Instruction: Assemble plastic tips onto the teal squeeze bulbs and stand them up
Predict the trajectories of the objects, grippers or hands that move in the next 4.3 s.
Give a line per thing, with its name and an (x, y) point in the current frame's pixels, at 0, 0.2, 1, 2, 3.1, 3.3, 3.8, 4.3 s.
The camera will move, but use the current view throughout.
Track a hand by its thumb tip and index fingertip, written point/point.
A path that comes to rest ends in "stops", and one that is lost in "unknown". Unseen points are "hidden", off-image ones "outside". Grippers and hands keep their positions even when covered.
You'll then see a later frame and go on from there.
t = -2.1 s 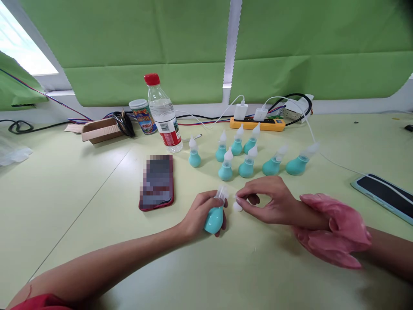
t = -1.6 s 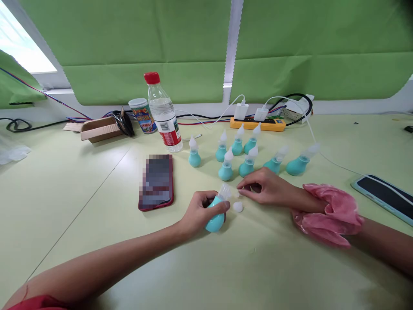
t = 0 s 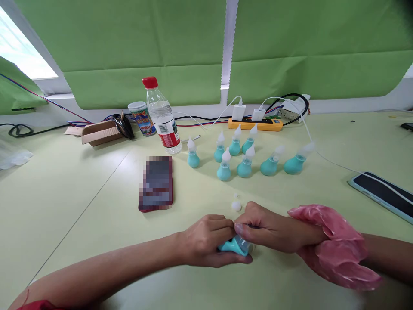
teal squeeze bulb: (234, 246) (235, 247) (202, 188) (200, 182) (203, 181) stops
teal squeeze bulb: (224, 172) (224, 172) (224, 172) (220, 171) (259, 239) (255, 231) (252, 184) (251, 178)
white plastic cone tip: (226, 156) (226, 156) (226, 156) (232, 149) (230, 219) (218, 202) (216, 192) (215, 182)
clear plastic connector: (244, 239) (255, 216) hidden hidden (248, 187) stops
clear plastic connector: (225, 163) (225, 163) (225, 163) (227, 158) (240, 224) (238, 217) (245, 182) (243, 176)
left hand: (251, 263)/(237, 253) (249, 258)/(248, 256) (212, 187)/(212, 179) (212, 185)/(209, 172) (230, 209)/(222, 237) (218, 192)/(219, 221) (228, 215)/(233, 205) (232, 228)/(243, 211)
right hand: (235, 238)/(259, 242) (244, 203)/(268, 216) (239, 183)/(253, 183) (225, 175)/(221, 162) (256, 243)/(253, 258) (250, 239)/(245, 246) (236, 200)/(232, 192) (241, 189)/(240, 188)

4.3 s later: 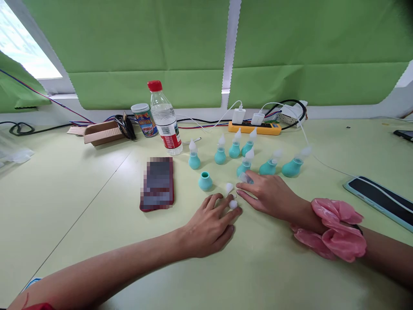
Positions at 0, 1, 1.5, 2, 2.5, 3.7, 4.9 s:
teal squeeze bulb: (250, 180) (247, 222) (245, 226) (242, 225) (242, 224) (240, 234) (246, 231)
white plastic cone tip: (233, 204) (223, 191) stops
clear plastic connector: (243, 177) (232, 201) (233, 205) (234, 203) (234, 206) hidden (227, 224)
left hand: (233, 228)/(242, 211) (231, 212)/(227, 214) (228, 208)/(227, 219) (228, 207)/(231, 207) (226, 209)/(229, 215) (231, 223)/(222, 240) (227, 208)/(225, 224)
right hand: (241, 190)/(240, 189) (233, 202)/(230, 207) (236, 201)/(232, 218) (238, 203)/(234, 213) (236, 209)/(233, 214) (230, 235)/(234, 240) (230, 232)/(226, 222)

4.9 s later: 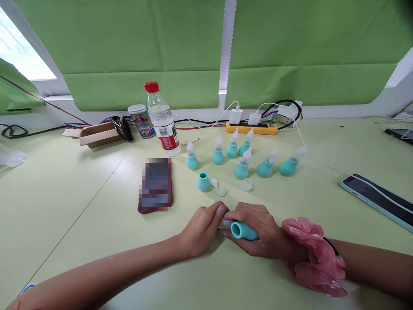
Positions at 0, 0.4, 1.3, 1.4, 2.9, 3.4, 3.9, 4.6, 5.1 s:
teal squeeze bulb: (244, 231) (249, 200) (263, 176) (255, 181) (212, 167) stops
teal squeeze bulb: (241, 171) (241, 171) (241, 171) (241, 171) (226, 199) (219, 221) (216, 215) (221, 216) (235, 221)
white plastic cone tip: (247, 154) (247, 154) (247, 154) (247, 154) (247, 173) (234, 186) (237, 178) (240, 166) (240, 166)
clear plastic connector: (225, 224) (237, 184) stops
clear plastic connector: (245, 161) (245, 161) (245, 161) (245, 161) (237, 183) (229, 210) (218, 191) (221, 194) (224, 195)
left hand: (226, 208)/(224, 224) (225, 216)/(225, 215) (225, 221)/(229, 214) (226, 222)/(230, 212) (230, 224)/(220, 183) (231, 220)/(225, 222) (219, 198)/(221, 200) (221, 201)/(223, 204) (222, 202)/(220, 198)
right hand: (229, 232)/(224, 222) (241, 198)/(238, 194) (261, 184)/(261, 171) (256, 187)/(256, 174) (227, 175)/(240, 180) (220, 173)/(230, 190) (221, 175)/(228, 174) (220, 198)/(212, 197) (224, 193)/(217, 204)

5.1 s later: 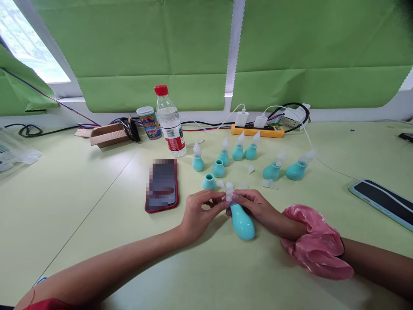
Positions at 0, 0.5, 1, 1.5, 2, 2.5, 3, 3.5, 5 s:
teal squeeze bulb: (243, 223) (245, 223) (248, 224) (245, 223) (246, 223) (253, 215) (225, 212) (230, 221) (241, 171)
clear plastic connector: (230, 197) (231, 199) (233, 201) (231, 199) (232, 199) (237, 193) (239, 196) (246, 212) (226, 200)
left hand: (229, 204)/(227, 200) (229, 204)/(229, 203) (228, 205)/(232, 205) (227, 206)/(231, 205) (226, 207)/(230, 208) (220, 199)/(222, 202) (234, 213)/(232, 201) (243, 228)/(238, 221) (228, 213)/(234, 198)
right hand: (231, 195)/(224, 206) (230, 195)/(225, 207) (231, 196)/(226, 210) (231, 195)/(227, 207) (231, 195)/(230, 208) (235, 188)/(236, 199) (235, 205)/(236, 200) (234, 207)/(252, 219) (243, 171)/(244, 167)

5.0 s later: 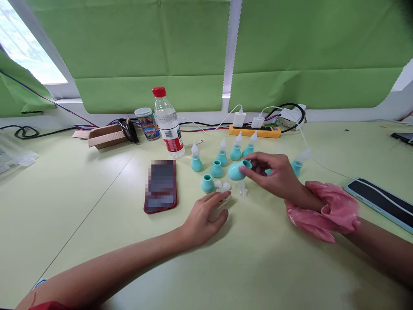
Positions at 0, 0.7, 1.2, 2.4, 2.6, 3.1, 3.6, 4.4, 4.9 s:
teal squeeze bulb: (269, 171) (269, 171) (272, 161) (221, 235) (219, 231) (219, 226) (220, 234) (222, 220) (221, 216)
white plastic cone tip: (278, 156) (278, 156) (289, 148) (234, 208) (232, 202) (231, 203) (232, 202) (234, 192) (234, 192)
clear plastic connector: hidden hidden (281, 155) (229, 216) (227, 210) (228, 211) (229, 211) (222, 196) (218, 193)
left hand: (226, 212)/(232, 197) (225, 215)/(231, 218) (225, 215)/(232, 215) (235, 220)/(230, 225) (233, 215)/(231, 219) (232, 217)/(225, 224) (234, 213)/(227, 225) (226, 199)/(228, 200) (221, 196)/(222, 198)
right hand: (240, 171)/(242, 167) (268, 152)/(274, 139) (276, 152)/(285, 156) (231, 197)/(228, 208) (230, 197)/(227, 208) (225, 198)/(229, 214) (228, 190)/(228, 209) (234, 179)/(233, 180) (242, 237)/(244, 244)

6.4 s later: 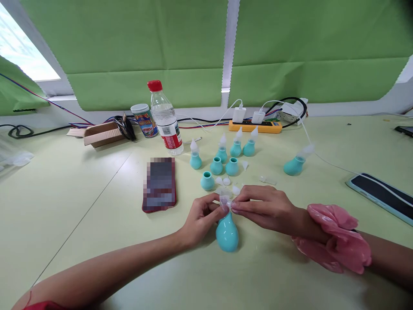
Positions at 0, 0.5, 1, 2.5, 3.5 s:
teal squeeze bulb: (227, 235) (222, 231) (231, 226) (246, 176) (249, 174)
clear plastic connector: (225, 201) (235, 210) (247, 218) (276, 175) (234, 212)
left hand: (230, 207)/(229, 211) (241, 222)/(232, 216) (238, 232)/(238, 229) (226, 211)/(224, 200) (238, 221)/(236, 206)
right hand: (236, 210)/(232, 210) (232, 216)/(228, 208) (234, 215)/(249, 224) (249, 179)/(247, 172) (229, 194)/(230, 207)

